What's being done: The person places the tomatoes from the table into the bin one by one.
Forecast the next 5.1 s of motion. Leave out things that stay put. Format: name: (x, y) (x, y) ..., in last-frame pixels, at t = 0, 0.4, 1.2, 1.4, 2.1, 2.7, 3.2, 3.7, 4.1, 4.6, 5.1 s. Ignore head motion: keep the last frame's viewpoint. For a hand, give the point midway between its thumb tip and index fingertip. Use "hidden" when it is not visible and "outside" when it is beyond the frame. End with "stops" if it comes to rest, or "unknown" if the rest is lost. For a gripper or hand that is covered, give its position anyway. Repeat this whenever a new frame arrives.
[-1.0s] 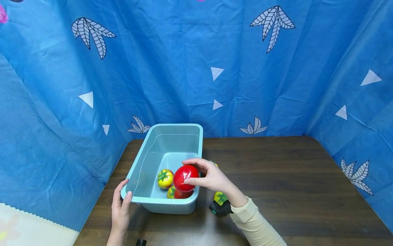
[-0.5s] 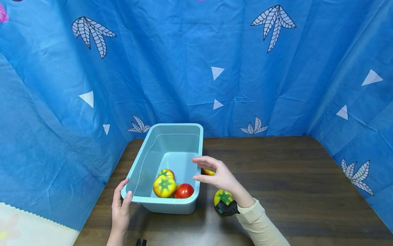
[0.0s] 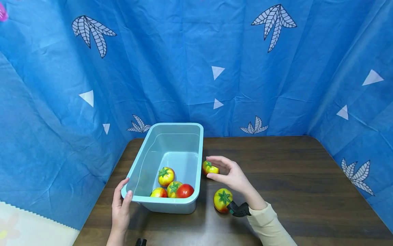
yellow and red tomato with green stem: (223, 200) (223, 200) (223, 200) (223, 200) (223, 201) (225, 194) (226, 188) (225, 182) (223, 178) (219, 170) (204, 168)
right hand: (208, 168) (215, 172) (220, 190) (220, 194) (220, 198) (223, 191) (223, 186) (222, 179) (220, 173) (215, 165) (200, 163)

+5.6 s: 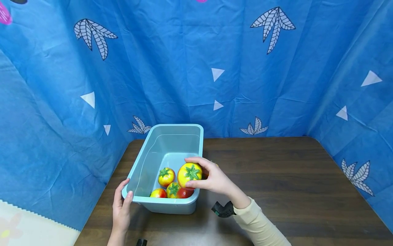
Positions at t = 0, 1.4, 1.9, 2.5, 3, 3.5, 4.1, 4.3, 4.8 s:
yellow and red tomato with green stem: (190, 176) (165, 191) stops
yellow and red tomato with green stem: (209, 169) (209, 169) (209, 169) (209, 169) (209, 169) (211, 166) (213, 160) (213, 157) (214, 153)
right hand: (185, 173) (207, 157) (210, 155) (209, 161) (208, 166) (210, 163) (212, 157) (213, 154) (215, 150)

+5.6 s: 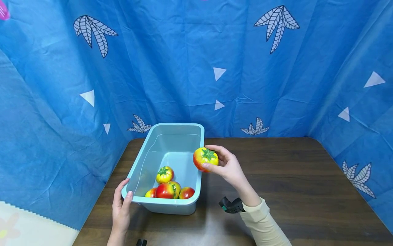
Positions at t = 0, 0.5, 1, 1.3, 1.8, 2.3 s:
yellow and red tomato with green stem: (206, 159) (197, 166) (189, 175) (185, 178) (183, 170) (183, 170)
right hand: (205, 156) (195, 164) (186, 171) (183, 175) (183, 176) (188, 176)

